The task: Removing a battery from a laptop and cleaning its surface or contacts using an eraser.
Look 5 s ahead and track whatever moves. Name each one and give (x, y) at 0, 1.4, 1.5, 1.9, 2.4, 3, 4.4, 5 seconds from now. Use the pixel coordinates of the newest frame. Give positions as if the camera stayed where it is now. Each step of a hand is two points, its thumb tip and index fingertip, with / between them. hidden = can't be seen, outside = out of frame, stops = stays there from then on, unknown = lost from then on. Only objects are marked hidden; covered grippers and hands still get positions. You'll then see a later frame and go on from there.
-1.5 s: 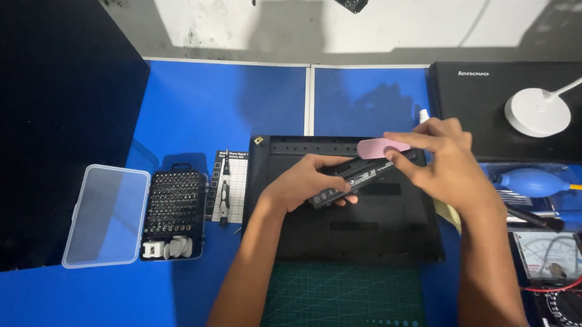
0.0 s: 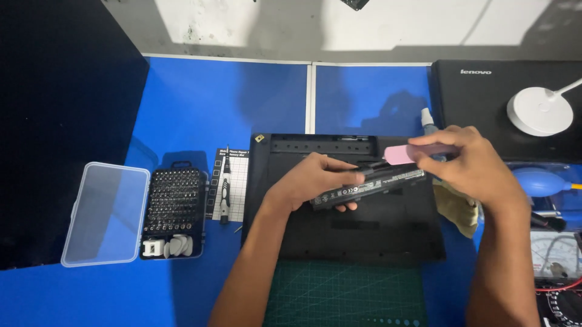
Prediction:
black laptop battery: (371, 183) (369, 182) (368, 181) (368, 181) (368, 182) (369, 181) (359, 148) (355, 147)
pink cleaning brush: (416, 153) (405, 160) (398, 162) (401, 161) (387, 164) (385, 163) (373, 165) (368, 167)
left hand: (366, 180)/(370, 181) (344, 136)/(363, 171) (346, 136)/(362, 170) (342, 134)/(361, 169) (340, 133)/(362, 168) (331, 125)/(368, 174) (344, 138)/(354, 148) (344, 141)/(351, 143)
right hand: (411, 158)/(406, 148) (402, 168)/(394, 153) (396, 172)/(388, 153) (399, 168)/(391, 150) (386, 173)/(376, 154) (382, 172)/(374, 155) (370, 172)/(362, 157) (364, 176)/(360, 160)

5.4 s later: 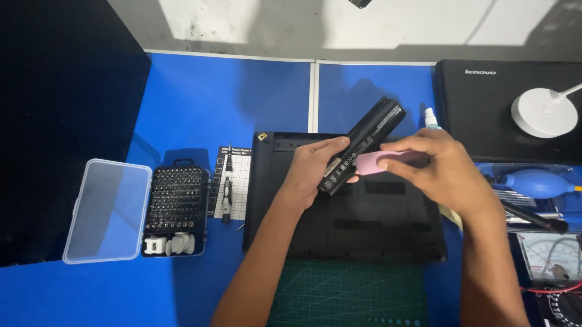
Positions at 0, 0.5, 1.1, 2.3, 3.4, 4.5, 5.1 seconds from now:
black laptop battery: (361, 147) (362, 150) (364, 152) (366, 153) (367, 155) (367, 158) (365, 161)
pink cleaning brush: (387, 161) (373, 171) (383, 167) (395, 157) (379, 171) (414, 151) (394, 155)
left hand: (350, 139)/(357, 144) (348, 141)/(355, 145) (351, 143)/(357, 146) (354, 147)/(361, 147) (355, 148)/(359, 148) (358, 148)/(366, 152) (354, 140)/(363, 168)
right hand: (386, 170)/(380, 149) (371, 179)/(367, 163) (381, 177)/(376, 158) (394, 167)/(388, 146) (374, 179)/(373, 164) (406, 154)/(409, 142) (387, 160)/(386, 144)

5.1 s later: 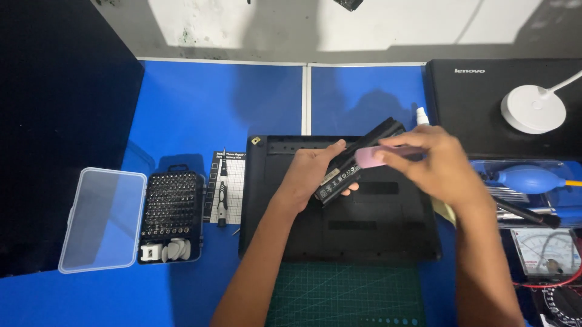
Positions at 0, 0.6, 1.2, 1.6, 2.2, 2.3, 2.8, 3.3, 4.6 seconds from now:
black laptop battery: (357, 162) (358, 168) (358, 170) (360, 172) (361, 170) (361, 172) (361, 170) (362, 172) (359, 175)
pink cleaning brush: (386, 155) (372, 154) (366, 158) (371, 159) (378, 152) (370, 158) (392, 145) (386, 146) (364, 159)
left hand: (346, 141)/(356, 169) (332, 128)/(356, 156) (329, 123)/(365, 160) (328, 127)/(356, 158) (331, 124)/(357, 158) (333, 125)/(358, 159) (334, 129)/(359, 159) (338, 132)/(360, 162) (332, 128)/(358, 166)
right hand: (379, 160)/(378, 144) (370, 143)/(377, 133) (358, 150)/(369, 142) (365, 150)/(373, 141) (376, 143)/(386, 138) (364, 148)/(373, 142) (391, 136)/(404, 131) (384, 138)/(391, 136) (357, 204)/(357, 158)

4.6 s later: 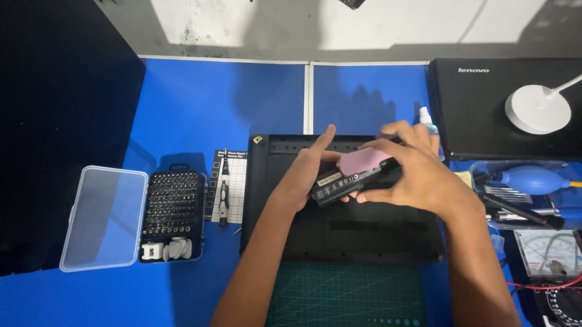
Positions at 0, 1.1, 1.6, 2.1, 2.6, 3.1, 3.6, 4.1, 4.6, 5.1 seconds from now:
black laptop battery: (362, 175) (338, 160) (341, 170) stops
pink cleaning brush: (366, 159) (390, 136) (386, 134) (397, 124) (389, 133) (391, 134) (383, 141) (378, 151) (379, 143) (391, 135)
left hand: (335, 128)/(360, 166) (333, 127)/(349, 149) (347, 148)/(341, 124) (354, 151)/(342, 125) (360, 150)/(338, 122) (357, 147)/(344, 141) (359, 148)/(346, 142) stops
right hand: (359, 205)/(360, 158) (371, 151)/(384, 146) (382, 128)/(387, 142) (396, 123)/(408, 140) (388, 129)/(391, 124) (382, 132)/(385, 127) (369, 139)/(376, 132) (363, 145)/(367, 139) (367, 139)/(372, 133) (382, 133)/(384, 126)

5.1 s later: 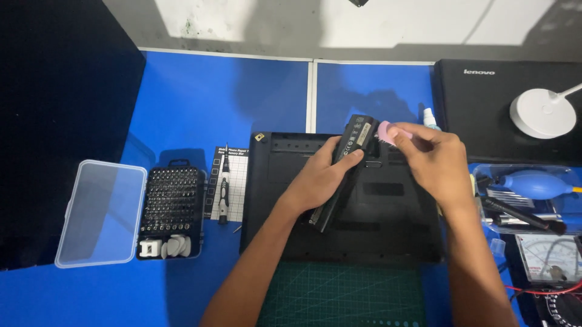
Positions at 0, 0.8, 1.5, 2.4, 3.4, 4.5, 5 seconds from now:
pink cleaning brush: (396, 134) (388, 143) (383, 144) (374, 159) (374, 161) (377, 158) (373, 168)
left hand: (364, 147)/(354, 142) (363, 147)/(354, 141) (360, 144)/(349, 140) (353, 140)/(345, 138) (351, 137)/(342, 135) (349, 134)/(342, 133) (346, 134)/(343, 134)
right hand: (387, 133)/(390, 126) (376, 136)/(380, 131) (375, 139)/(381, 134) (362, 154)/(362, 147) (362, 161)/(365, 147) (367, 159)/(368, 147) (363, 168)/(364, 154)

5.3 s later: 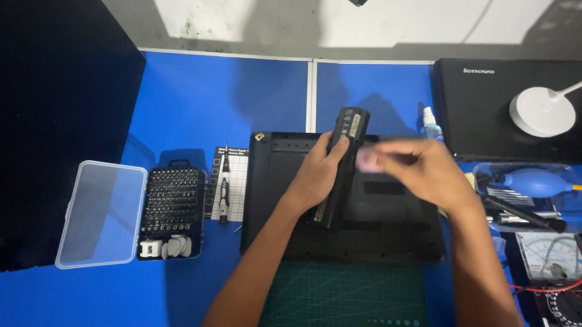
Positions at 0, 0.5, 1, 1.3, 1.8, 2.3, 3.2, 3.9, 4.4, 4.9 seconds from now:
black laptop battery: (342, 168) (342, 168) (342, 169) (343, 170) (344, 170) (343, 171) (341, 169) (338, 163) (335, 158) (336, 153)
pink cleaning brush: (375, 160) (375, 160) (379, 142) (380, 142) (386, 134) (390, 133) (373, 157) (369, 158) stops
left hand: (344, 133)/(341, 135) (348, 130)/(342, 133) (347, 132)/(343, 135) (354, 134)/(345, 134) (357, 134)/(346, 133) (355, 134)/(347, 135) (346, 133)/(336, 135) (326, 144)/(330, 133) (339, 146)/(324, 135) (340, 128)/(329, 122)
right hand: (362, 159)/(363, 146) (357, 160)/(361, 147) (370, 140)/(369, 133) (372, 140)/(374, 132) (377, 130)/(382, 124) (382, 131)/(389, 124) (364, 156)/(364, 149) (363, 154)/(367, 149) (351, 160)/(355, 155) (361, 158)/(364, 152)

